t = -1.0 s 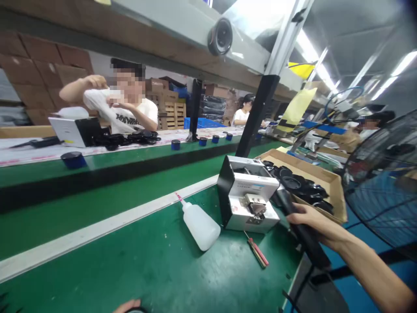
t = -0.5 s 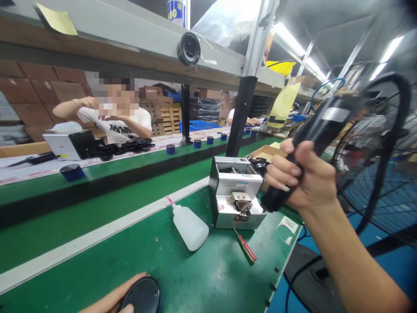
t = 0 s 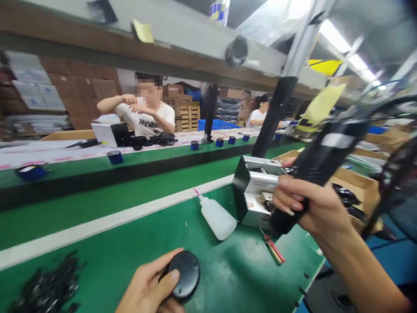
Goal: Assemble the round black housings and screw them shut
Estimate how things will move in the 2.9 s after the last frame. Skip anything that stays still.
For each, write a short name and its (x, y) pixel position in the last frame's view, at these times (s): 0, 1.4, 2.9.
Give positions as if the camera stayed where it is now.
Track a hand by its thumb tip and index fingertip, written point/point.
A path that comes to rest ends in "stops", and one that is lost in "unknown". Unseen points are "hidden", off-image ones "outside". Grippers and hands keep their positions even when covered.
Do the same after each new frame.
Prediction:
black electric screwdriver: (314, 170) (302, 156) (306, 159)
left hand: (185, 263)/(184, 251) (194, 264)/(185, 252) (196, 264)/(186, 250)
right hand: (277, 180)/(282, 165) (278, 162)/(285, 150) (282, 161)/(295, 150)

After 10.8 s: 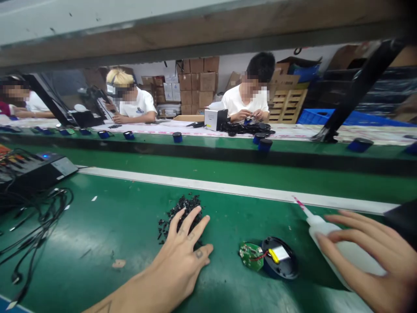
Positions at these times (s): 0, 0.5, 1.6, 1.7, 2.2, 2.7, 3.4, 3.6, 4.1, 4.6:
white glue bottle with pink nozzle: (342, 250) (364, 252) stops
round green and white circuit board: (251, 256) (257, 259) (267, 263) (266, 263) (272, 254) (279, 248) (286, 250) (292, 248) (279, 239) (285, 252)
left hand: (201, 250)/(209, 249) (203, 248)/(207, 254) (251, 272)/(272, 275) (249, 268)/(267, 271) (261, 257)/(265, 269) (275, 249)/(263, 259) (269, 251)/(263, 264) (276, 243)/(268, 255) (285, 241)/(272, 247) (272, 236)/(268, 251)
right hand: (317, 237)/(324, 245) (257, 252)/(262, 265) (283, 272)/(283, 282) (284, 274)/(282, 282) (277, 254)/(278, 271) (284, 243)/(282, 252) (295, 253)/(305, 271) (298, 258)/(302, 276) (287, 258)/(279, 224) (284, 240)/(278, 237)

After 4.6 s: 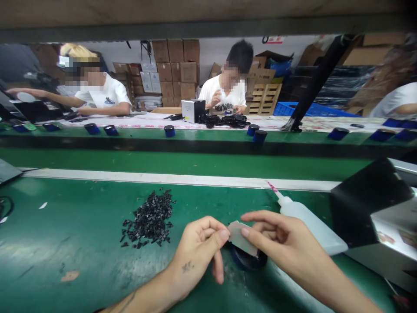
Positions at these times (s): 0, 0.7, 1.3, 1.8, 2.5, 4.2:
round black housing with battery: (248, 256) (248, 256) (248, 256) (248, 256) (248, 261) (257, 267)
round green and white circuit board: (242, 237) (246, 251) (245, 255) (252, 249) (265, 257) (261, 270)
left hand: (231, 225)/(228, 239) (231, 233)/(229, 240) (235, 237)/(229, 251) (239, 233)/(241, 249) (255, 253)/(251, 233) (251, 258)/(261, 247)
right hand: (240, 227)/(239, 224) (243, 237)/(239, 245) (242, 241)/(237, 250) (256, 261)/(243, 255) (268, 271)/(258, 257) (271, 283)/(260, 272)

